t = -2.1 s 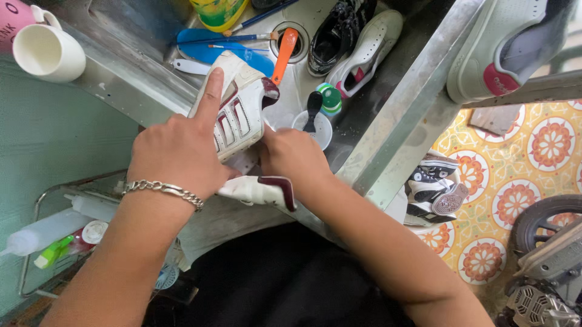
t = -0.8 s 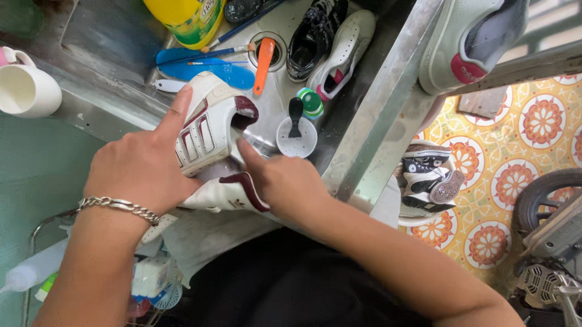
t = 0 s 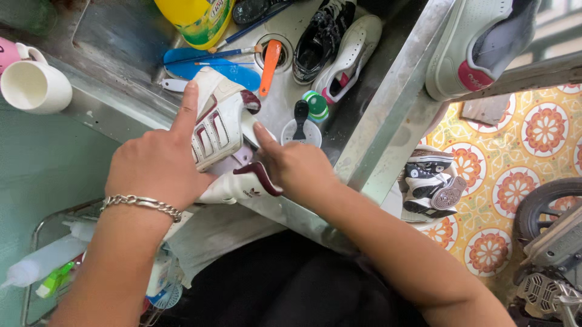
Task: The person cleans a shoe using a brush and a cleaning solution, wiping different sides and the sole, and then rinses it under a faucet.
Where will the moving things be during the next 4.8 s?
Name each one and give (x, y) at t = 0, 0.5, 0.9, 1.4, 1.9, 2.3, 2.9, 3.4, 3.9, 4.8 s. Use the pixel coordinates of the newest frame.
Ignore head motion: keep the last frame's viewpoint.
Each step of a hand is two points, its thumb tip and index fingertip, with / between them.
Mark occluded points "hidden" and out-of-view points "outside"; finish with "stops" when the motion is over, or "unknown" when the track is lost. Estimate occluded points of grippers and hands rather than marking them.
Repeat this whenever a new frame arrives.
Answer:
white and maroon sneaker: (221, 132) (224, 131) (217, 131) (189, 141) (168, 140) (222, 178) (240, 175) (257, 172) stops
white scrub brush with blue bristles: (252, 132) (246, 156) (245, 151) (292, 134) (300, 118) (308, 99) (311, 117) (312, 146) (321, 137) (291, 161)
left hand: (213, 179)/(188, 79) (221, 176)/(188, 80) (208, 175)/(178, 80) (190, 184)/(140, 75) (173, 176)/(126, 83) (216, 173)/(208, 145) (276, 205)/(266, 165) (287, 172)/(297, 154) (290, 172)/(302, 148) (289, 166)/(297, 140)
right hand: (268, 164)/(263, 130) (260, 190)/(248, 141) (269, 184)/(252, 151) (307, 155)/(310, 148) (302, 142)/(303, 142) (325, 132)/(316, 96) (312, 145)/(322, 108) (322, 178)/(319, 145) (325, 165)/(331, 135) (301, 196)/(303, 163)

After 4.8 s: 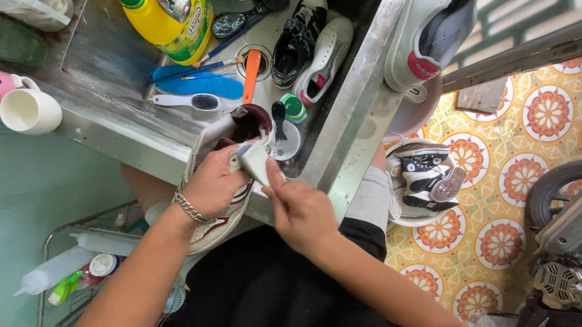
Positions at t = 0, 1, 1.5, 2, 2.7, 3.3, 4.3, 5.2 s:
white and maroon sneaker: (229, 174) (232, 176) (229, 176) (237, 175) (242, 173) (240, 174) (246, 168) (247, 165)
white scrub brush with blue bristles: (256, 163) (236, 158) (264, 153) (300, 135) (308, 135) (308, 141) (302, 133) (258, 165)
left hand: (257, 168)/(265, 144) (263, 168)/(265, 157) (266, 172)/(278, 158) (268, 176)/(280, 151) (275, 175)/(287, 147) (275, 174)/(287, 145) (277, 170)/(288, 141) (278, 162)/(277, 158)
right hand: (268, 195)/(267, 165) (266, 170)/(246, 153) (292, 164)/(274, 146) (315, 147)/(297, 127) (317, 155)/(305, 134) (321, 161)/(315, 135) (307, 158)/(311, 130) (279, 197)/(272, 166)

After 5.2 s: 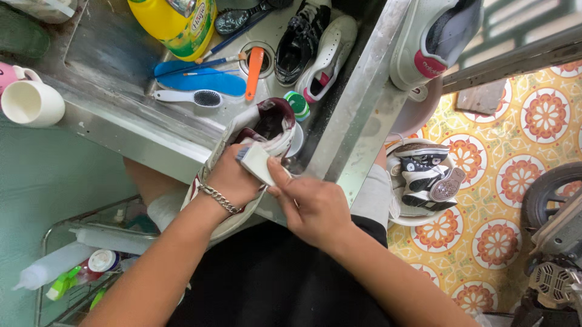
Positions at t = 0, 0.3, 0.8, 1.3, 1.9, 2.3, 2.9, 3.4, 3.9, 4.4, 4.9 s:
white and maroon sneaker: (246, 163) (244, 165) (245, 164) (243, 162) (240, 172) (211, 153) (212, 138) (215, 140) (213, 138) (212, 151) (187, 166)
white scrub brush with blue bristles: (257, 163) (279, 145) (260, 166) (259, 167) (282, 158) (267, 152) (235, 187) (232, 184) (243, 168) (264, 116) hidden
left hand: (277, 161)/(277, 158) (270, 167)/(268, 160) (270, 169)/(280, 145) (267, 168)/(280, 130) (261, 176)/(275, 159) (197, 188)/(202, 187) (229, 196)/(229, 185) (231, 199)/(227, 187) (235, 198)/(233, 192) (218, 202)/(216, 201) (188, 172)/(168, 175)
right hand: (277, 196)/(271, 164) (288, 174)/(284, 145) (281, 190)/(271, 163) (284, 192)/(273, 167) (304, 181)/(295, 155) (282, 174)/(281, 147) (262, 190)/(244, 166) (259, 183)/(243, 158) (261, 181)/(244, 155) (279, 139)/(271, 113) (287, 131)/(292, 131)

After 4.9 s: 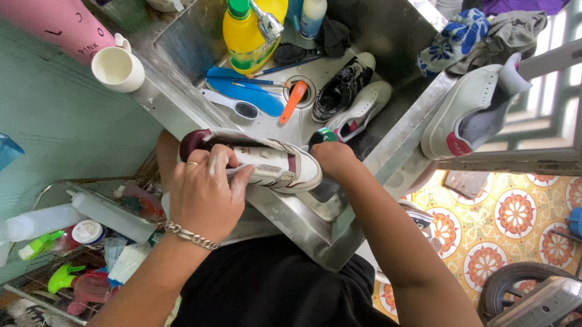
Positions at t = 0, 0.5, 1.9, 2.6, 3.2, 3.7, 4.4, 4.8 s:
white and maroon sneaker: (253, 163) (251, 163) (286, 178) (288, 177) (290, 177) (291, 178) (287, 179) (286, 177)
white scrub brush with blue bristles: hidden hidden (314, 180) (311, 186) (301, 199) (301, 195) (327, 170) (295, 195)
left hand: (253, 168)/(233, 165) (255, 182)/(230, 178) (275, 213)/(300, 173) (276, 212)/(304, 173) (273, 211)/(305, 173) (269, 209)/(307, 169) stops
right hand: (318, 157)/(321, 158) (312, 166)/(312, 164) (320, 206)/(320, 174) (324, 215)/(320, 185) (316, 224)/(308, 195) (320, 220)/(310, 194) (336, 192)/(327, 164) (316, 221)/(304, 195)

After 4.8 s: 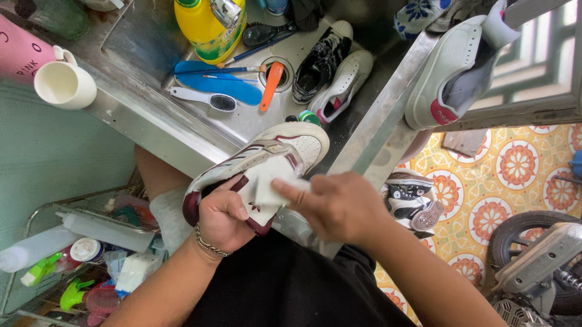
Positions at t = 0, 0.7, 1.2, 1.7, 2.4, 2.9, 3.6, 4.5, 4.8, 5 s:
white and maroon sneaker: (256, 173) (257, 169) (251, 170) (255, 169) (254, 173) (259, 172) (262, 175) (206, 153) (216, 111) (253, 93)
white scrub brush with blue bristles: (270, 190) (290, 181) (262, 210) (246, 185) (285, 167) (263, 205) (314, 159) (303, 92) (286, 83) hidden
left hand: (238, 209)/(282, 161) (221, 203)/(267, 153) (217, 196)/(267, 153) (173, 155)/(278, 146) (170, 167)/(271, 142) (170, 165)/(275, 143) (189, 173)/(268, 148) (204, 194)/(194, 201) (166, 116)/(184, 104) (201, 93)/(229, 91)
right hand: (297, 213)/(278, 189) (304, 199)/(290, 173) (284, 226)/(263, 206) (270, 207)/(254, 179) (292, 192)/(285, 157) (283, 229)/(270, 200) (321, 180)/(320, 152) (303, 113)/(304, 94) (287, 105)/(277, 106) (278, 128)/(263, 99)

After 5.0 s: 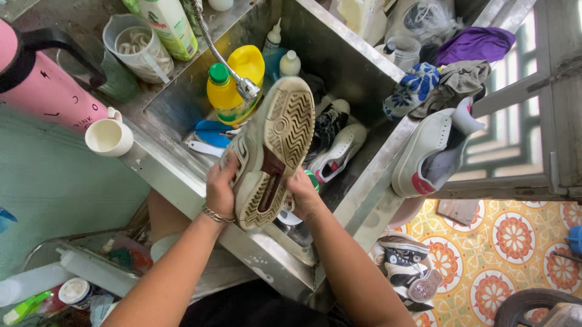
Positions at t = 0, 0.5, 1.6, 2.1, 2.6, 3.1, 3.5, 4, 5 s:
white and maroon sneaker: (269, 153) (259, 166) (214, 184) (236, 188) (248, 174) (249, 175) (249, 176) (254, 170) (255, 180)
white scrub brush with blue bristles: hidden hidden hidden (311, 183) (270, 184) (276, 176) (269, 184) (261, 191) (272, 163)
left hand: (229, 150)/(250, 149) (260, 148)/(271, 112) (206, 183)/(220, 137) (230, 180)/(250, 140) (263, 155)/(267, 142) (261, 151)/(264, 138) (264, 150)/(266, 142) (231, 131)/(265, 140) (240, 140)/(261, 144)
right hand: (287, 182)/(275, 156) (265, 197)/(270, 147) (283, 208)/(277, 203) (316, 210)/(318, 168) (269, 206)/(280, 170) (279, 195)/(284, 167) (272, 206)/(278, 178) (264, 219)/(272, 184) (269, 190)/(277, 161)

